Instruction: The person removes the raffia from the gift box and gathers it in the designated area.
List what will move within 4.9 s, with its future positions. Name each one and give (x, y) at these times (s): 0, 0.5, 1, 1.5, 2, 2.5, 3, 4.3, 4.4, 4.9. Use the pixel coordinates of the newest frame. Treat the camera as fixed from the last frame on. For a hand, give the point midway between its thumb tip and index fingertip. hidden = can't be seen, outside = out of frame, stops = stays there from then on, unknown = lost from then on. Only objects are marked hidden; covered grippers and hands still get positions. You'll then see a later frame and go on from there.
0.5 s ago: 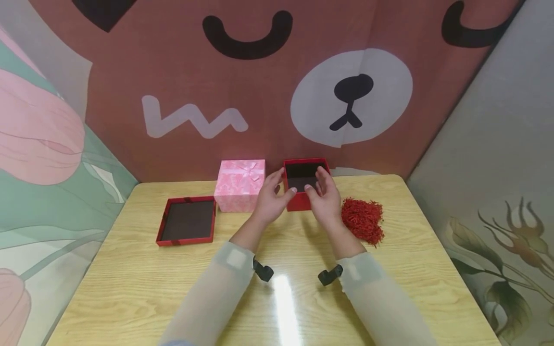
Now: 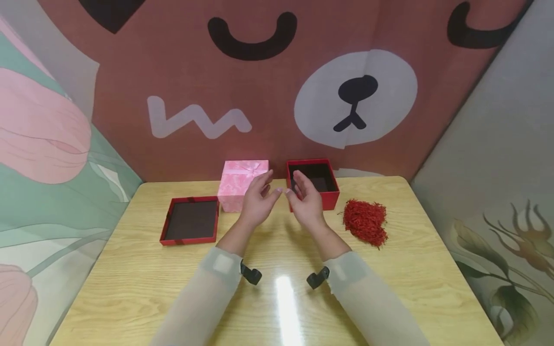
pink gift box lid with bow: (243, 179) (243, 179) (246, 179) (245, 179) (245, 180) (248, 184) (251, 190) (259, 209) (259, 212) (263, 221)
pink gift box base: (237, 204) (237, 204) (246, 203) (245, 203) (245, 206) (249, 211) (251, 219) (258, 241) (259, 243) (262, 254)
left hand: (279, 179) (248, 178) (230, 184) (228, 188) (230, 190) (233, 195) (236, 203) (243, 228) (243, 230) (244, 241)
right hand: (293, 179) (276, 185) (267, 189) (263, 189) (266, 190) (269, 194) (274, 201) (284, 225) (284, 227) (288, 238)

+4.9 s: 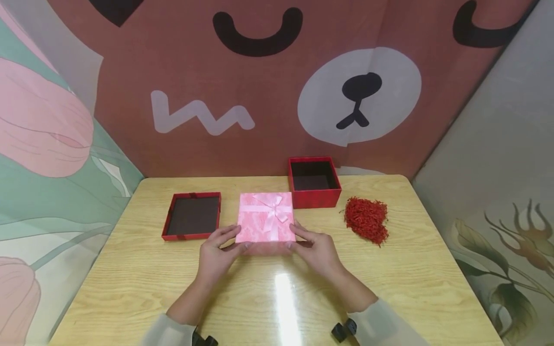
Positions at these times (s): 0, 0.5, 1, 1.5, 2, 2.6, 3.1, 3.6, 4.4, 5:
pink gift box lid with bow: (266, 217) (271, 222) (279, 219) (282, 218) (282, 213) (278, 206) (274, 205) (267, 204) (258, 207) (240, 217)
pink gift box base: (267, 249) (272, 254) (280, 251) (282, 250) (282, 225) stops
left hand: (246, 238) (252, 242) (259, 240) (263, 238) (262, 231) (255, 222) (248, 221) (244, 218) (225, 218) (212, 228)
right hand: (290, 235) (297, 240) (305, 238) (309, 237) (310, 230) (309, 223) (307, 221) (306, 217) (294, 221) (275, 233)

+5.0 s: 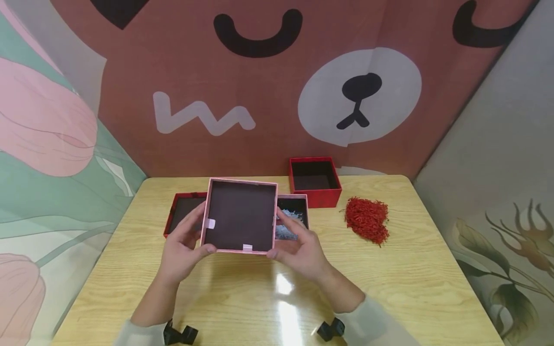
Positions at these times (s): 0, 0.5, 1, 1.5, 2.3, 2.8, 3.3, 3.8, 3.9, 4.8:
pink gift box lid with bow: (241, 216) (222, 222) (208, 231) (195, 245) (182, 262) (178, 269) stops
left hand: (213, 226) (196, 240) (182, 250) (171, 261) (158, 274) (157, 282) (157, 285) (157, 288) (157, 287) (166, 266)
right hand: (274, 232) (255, 243) (239, 246) (227, 256) (213, 271) (209, 278) (210, 282) (210, 279) (211, 276) (227, 260)

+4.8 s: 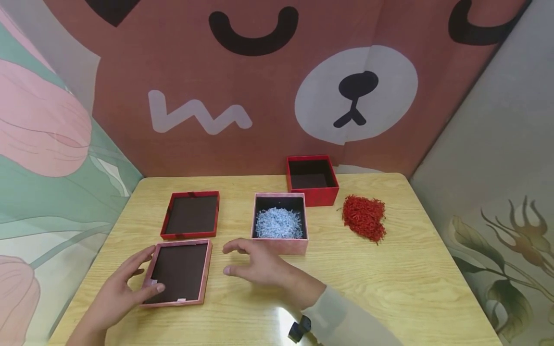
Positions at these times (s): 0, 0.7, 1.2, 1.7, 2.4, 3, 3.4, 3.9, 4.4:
light blue raffia bunch: (279, 223) (279, 223) (279, 223) (279, 223) (279, 223) (279, 223) (262, 222) (262, 220) (261, 224)
left hand: (163, 266) (199, 247) (226, 235) (247, 228) (263, 223) stops
right hand: (224, 260) (239, 244) (254, 231) (269, 221) (272, 217) (269, 216) (266, 217) (261, 221) (260, 227)

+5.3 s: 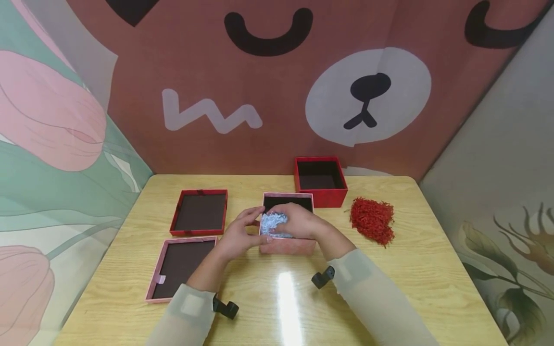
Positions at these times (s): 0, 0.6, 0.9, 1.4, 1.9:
light blue raffia bunch: (277, 225) (287, 218) (291, 217) (306, 216) (323, 217)
right hand: (270, 224) (281, 212) (286, 209) (304, 206) (323, 207)

